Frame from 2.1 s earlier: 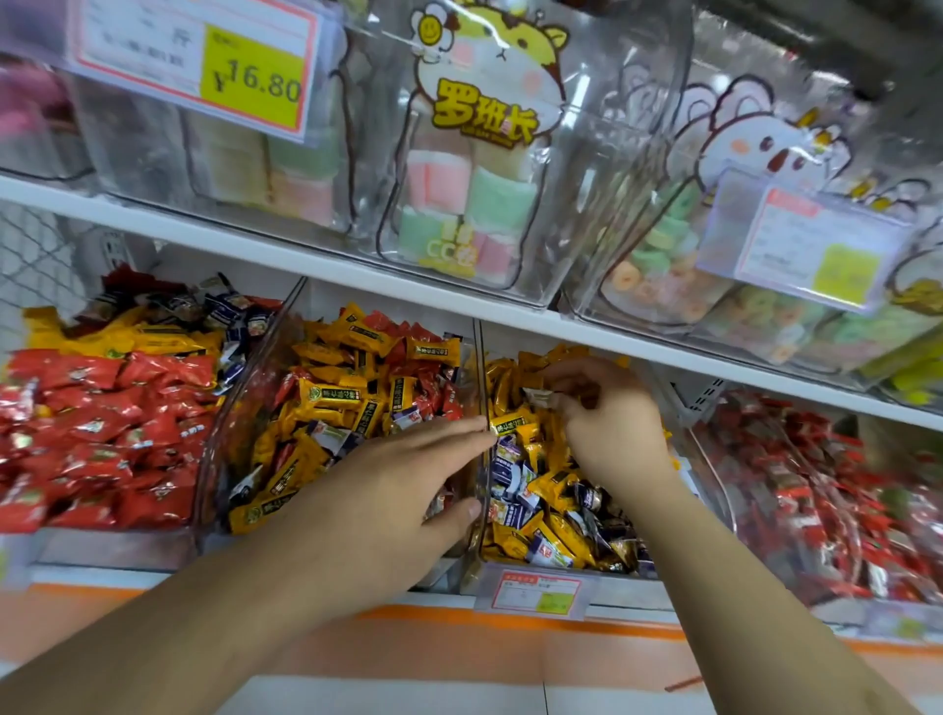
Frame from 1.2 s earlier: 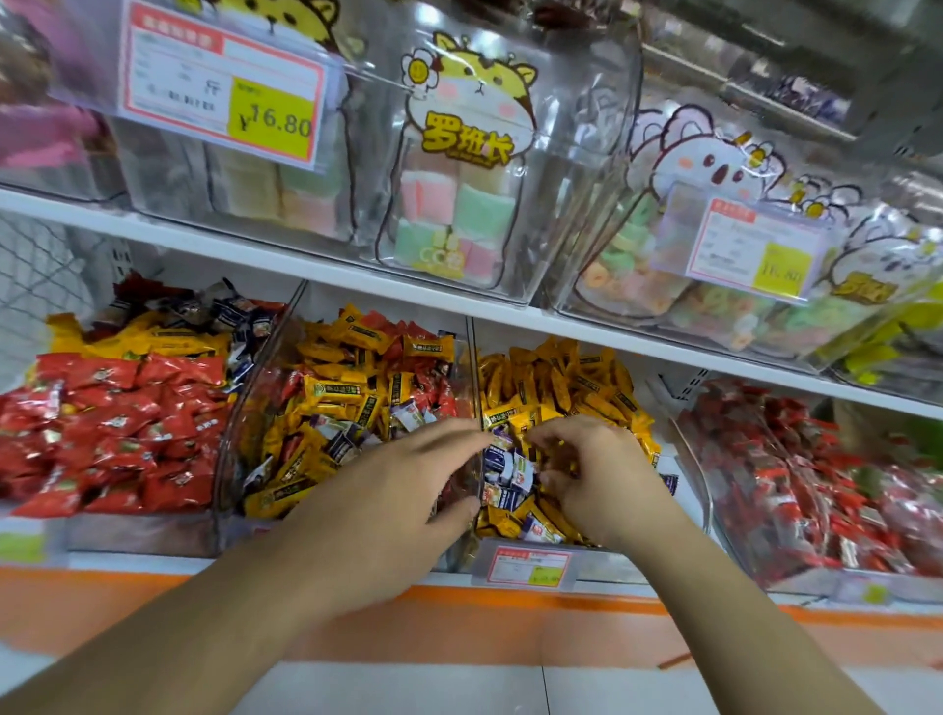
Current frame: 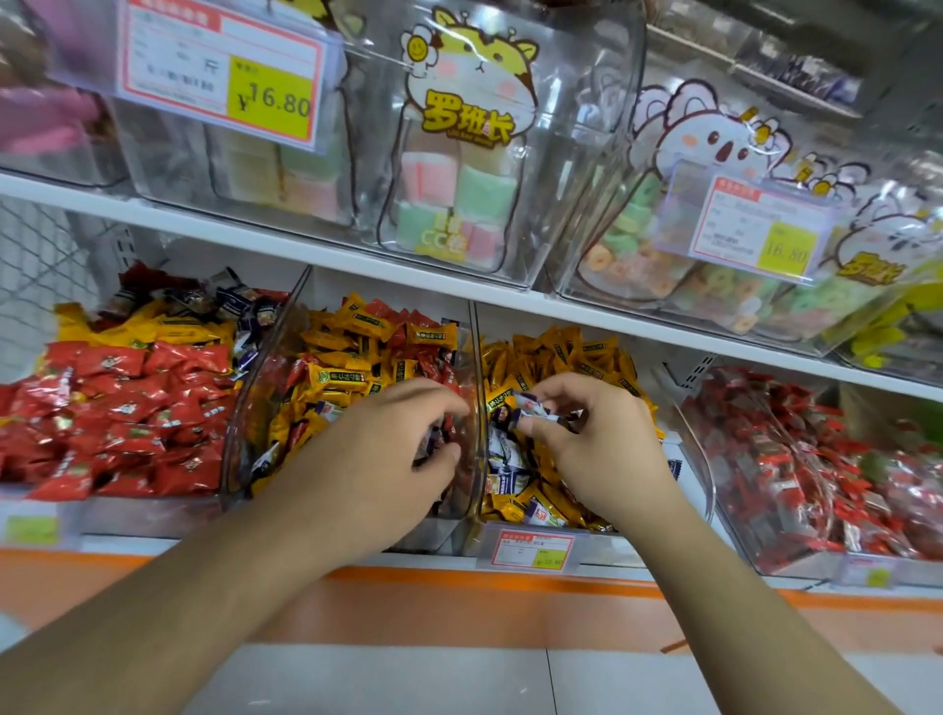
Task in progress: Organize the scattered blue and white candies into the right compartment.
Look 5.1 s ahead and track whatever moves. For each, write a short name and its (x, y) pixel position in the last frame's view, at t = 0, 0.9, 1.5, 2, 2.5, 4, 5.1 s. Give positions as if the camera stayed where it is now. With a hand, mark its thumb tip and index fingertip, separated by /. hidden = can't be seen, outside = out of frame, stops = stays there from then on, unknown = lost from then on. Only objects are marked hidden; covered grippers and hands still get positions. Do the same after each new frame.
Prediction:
blue and white candy: hidden (505, 450) (521, 458) (526, 393) hidden hidden hidden
left hand: (461, 436)/(479, 401) (482, 486)/(511, 410) (481, 482)/(514, 415) (428, 425)/(450, 384) (486, 473)/(513, 400) (388, 400)/(408, 345) (491, 484)/(516, 402)
right hand: (523, 415)/(534, 406) (511, 459)/(492, 411) (507, 479)/(500, 457) (501, 390)/(498, 377) (488, 486)/(482, 432) (459, 387)/(454, 357) (506, 486)/(506, 456)

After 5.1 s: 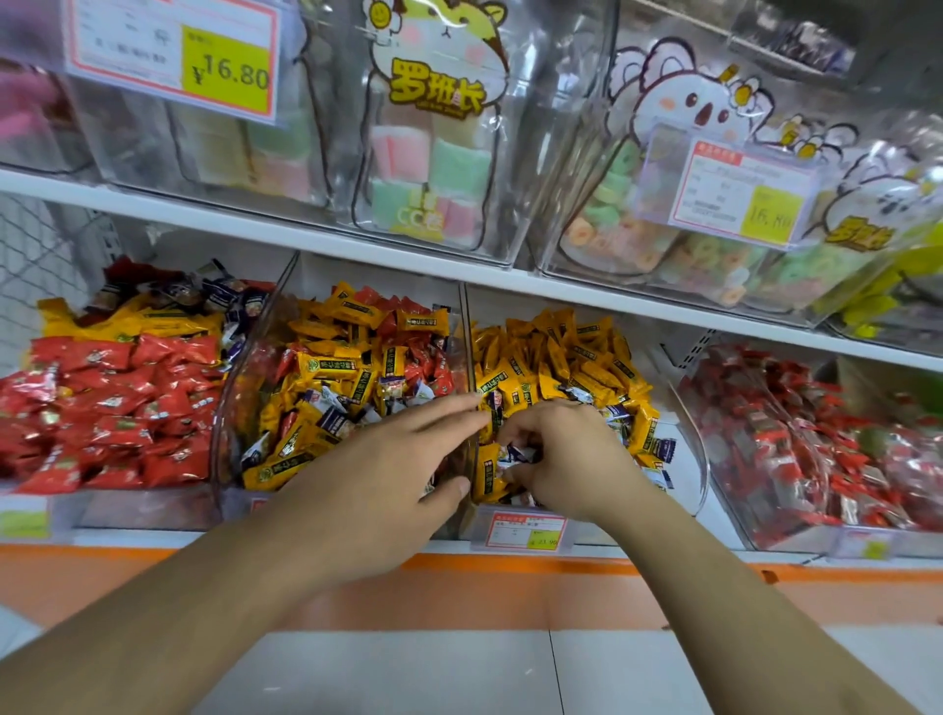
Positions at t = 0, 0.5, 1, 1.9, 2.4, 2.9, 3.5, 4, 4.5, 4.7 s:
blue and white candy: (517, 456) (515, 425) hidden hidden hidden hidden hidden hidden hidden hidden
blue and white candy: hidden hidden hidden hidden (574, 402) (592, 392) hidden hidden hidden hidden
left hand: (480, 466)/(504, 384) (460, 442)/(492, 391) (444, 452)/(489, 388) (397, 406)/(419, 346) (474, 457)/(496, 372) (472, 447)/(498, 375) (376, 411)/(389, 358) (482, 463)/(506, 381) (488, 464)/(520, 395) (477, 462)/(516, 396)
right hand: (500, 469)/(499, 439) (512, 431)/(522, 403) (534, 414)/(514, 389) (453, 393)/(446, 351) (581, 420)/(577, 374) (591, 392)/(591, 374) (437, 376)/(430, 342) (615, 449)/(600, 398) (619, 445)/(606, 419) (623, 425)/(608, 401)

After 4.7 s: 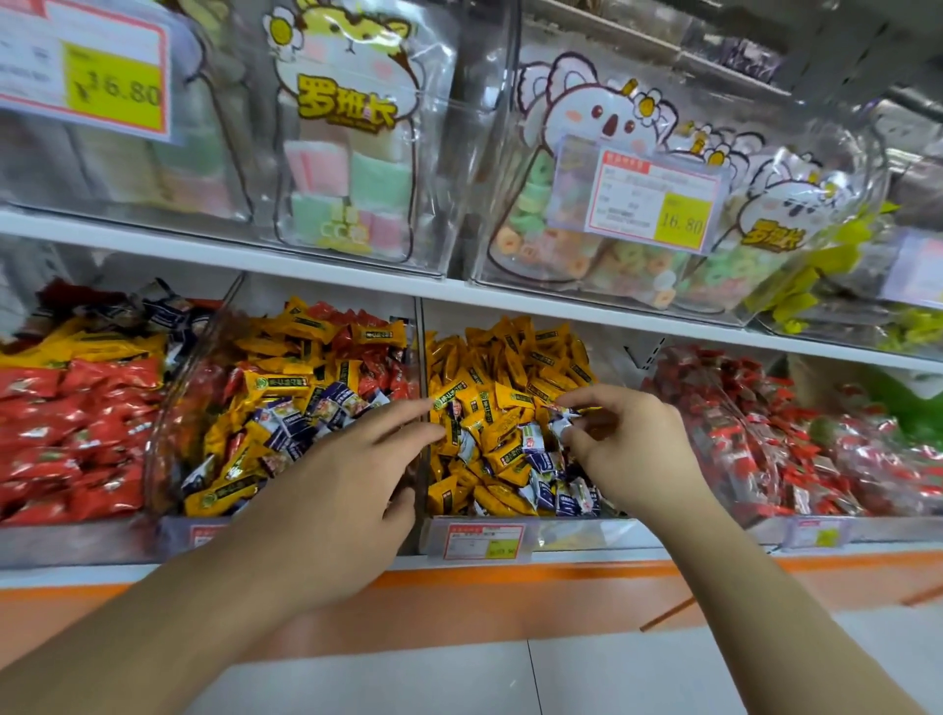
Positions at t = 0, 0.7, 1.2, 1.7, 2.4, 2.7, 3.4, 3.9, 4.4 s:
blue and white candy: (563, 427) (343, 382) hidden hidden hidden hidden hidden hidden hidden
blue and white candy: hidden hidden hidden (534, 441) (545, 405) (408, 387) hidden hidden hidden
left hand: (424, 474)/(461, 405) (307, 404)/(313, 388) (378, 435)/(406, 383) (433, 476)/(465, 406) (410, 463)/(442, 395) (293, 397)/(309, 333) (423, 454)/(438, 366) (438, 471)/(454, 390) (425, 476)/(451, 395)
right hand: (575, 429)/(560, 405) (353, 399)/(349, 379) (531, 425)/(510, 386) (552, 465)/(522, 410) (530, 419)/(531, 389) (388, 404)/(391, 362) (503, 430)/(475, 397) (496, 434)/(492, 412) (484, 446)/(457, 390)

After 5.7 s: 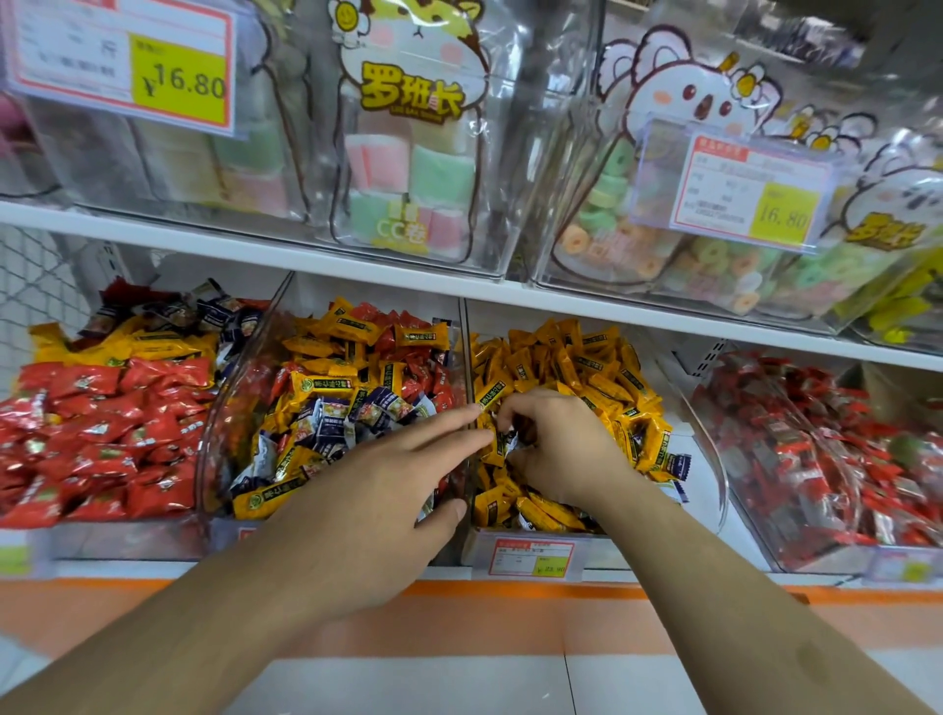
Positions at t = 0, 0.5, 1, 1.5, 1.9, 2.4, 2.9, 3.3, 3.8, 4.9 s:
blue and white candy: (510, 441) (535, 431) (520, 415) (350, 403) hidden hidden hidden hidden hidden hidden
blue and white candy: hidden hidden hidden hidden hidden hidden (518, 439) (440, 393) hidden hidden
left hand: (481, 493)/(511, 409) (482, 481)/(514, 407) (464, 464)/(484, 391) (370, 420)/(365, 379) (428, 443)/(454, 377) (480, 477)/(507, 403) (473, 476)/(499, 403) (352, 411)/(378, 360) (471, 473)/(496, 386) (458, 478)/(478, 414)
right hand: (516, 456)/(500, 429) (524, 445)/(524, 430) (521, 415)/(531, 393) (413, 395)/(427, 386) (544, 425)/(515, 404) (498, 477)/(483, 403) (500, 452)/(498, 423) (422, 402)/(427, 369) (614, 449)/(583, 432) (609, 465)/(611, 453)

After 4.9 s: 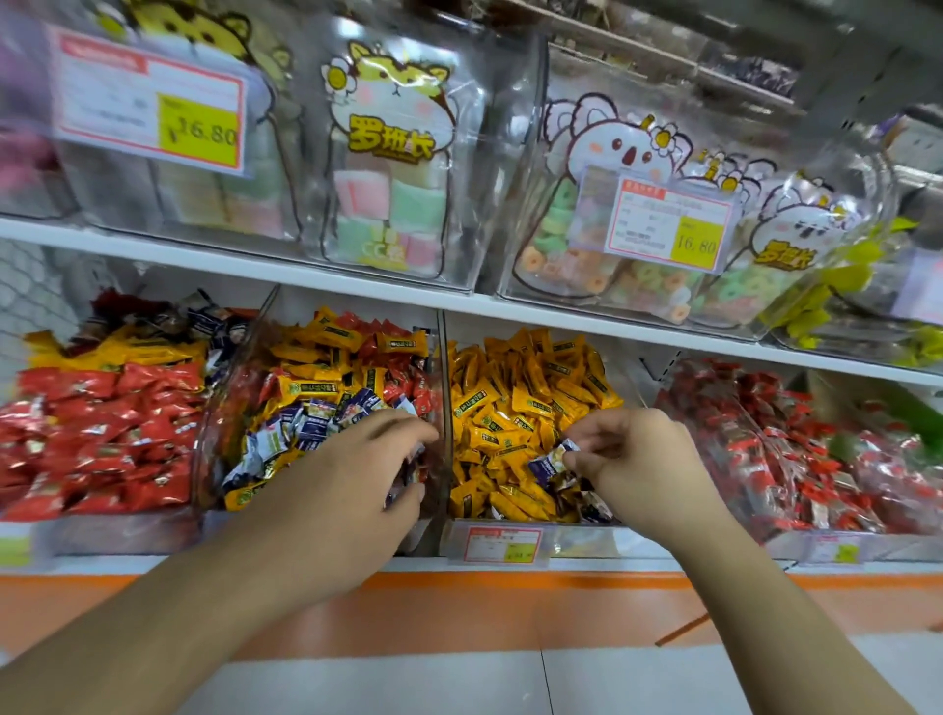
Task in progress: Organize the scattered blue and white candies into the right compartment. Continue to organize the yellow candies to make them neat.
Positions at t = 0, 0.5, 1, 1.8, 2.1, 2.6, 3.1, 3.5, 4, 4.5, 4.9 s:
blue and white candy: (553, 463) outside outside outside (223, 714) hidden hidden hidden hidden hidden hidden
blue and white candy: hidden hidden hidden hidden hidden hidden (620, 482) (617, 466) (434, 434) hidden hidden
left hand: (432, 467)/(450, 411) (303, 461)/(327, 416) outside outside (259, 664)/(263, 653) (343, 427)/(349, 391) (544, 477)/(562, 448) (544, 484)/(565, 468) (429, 443)/(421, 430) (464, 478)/(483, 443) (479, 474)/(499, 448)
right hand: (570, 458)/(571, 447) (405, 391)/(406, 355) outside outside (258, 684)/(269, 685) (532, 457)/(506, 446) (621, 495)/(602, 464) (610, 482)/(604, 447) (481, 470)/(475, 408) (638, 469)/(637, 446) (647, 483)/(636, 460)

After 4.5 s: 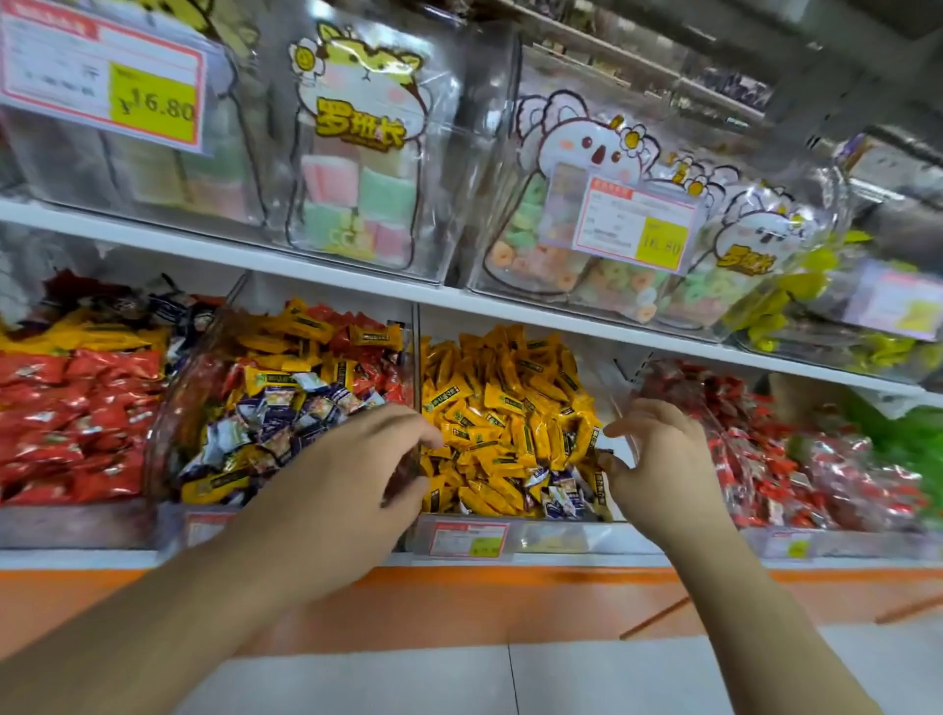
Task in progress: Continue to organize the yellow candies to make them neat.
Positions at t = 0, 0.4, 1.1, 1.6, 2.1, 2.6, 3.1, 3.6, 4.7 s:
blue and white candy: (603, 459) (605, 457) (499, 453) hidden hidden hidden hidden hidden hidden
blue and white candy: hidden hidden hidden hidden (568, 484) (566, 481) (491, 447) hidden hidden
left hand: (432, 472)/(452, 437) (448, 469)/(469, 443) (456, 451)/(460, 407) (369, 425)/(384, 373) (439, 481)/(458, 412) (435, 481)/(461, 431) (450, 472)/(457, 436) (358, 426)/(368, 369) (416, 443)/(415, 424)
right hand: (607, 467)/(607, 445) (615, 481)/(605, 459) (500, 455)/(507, 451) (596, 442)/(574, 414) (552, 498)/(559, 464) (576, 493)/(575, 484) (494, 445)/(500, 436) (582, 456)/(558, 441) (455, 439)/(455, 426)

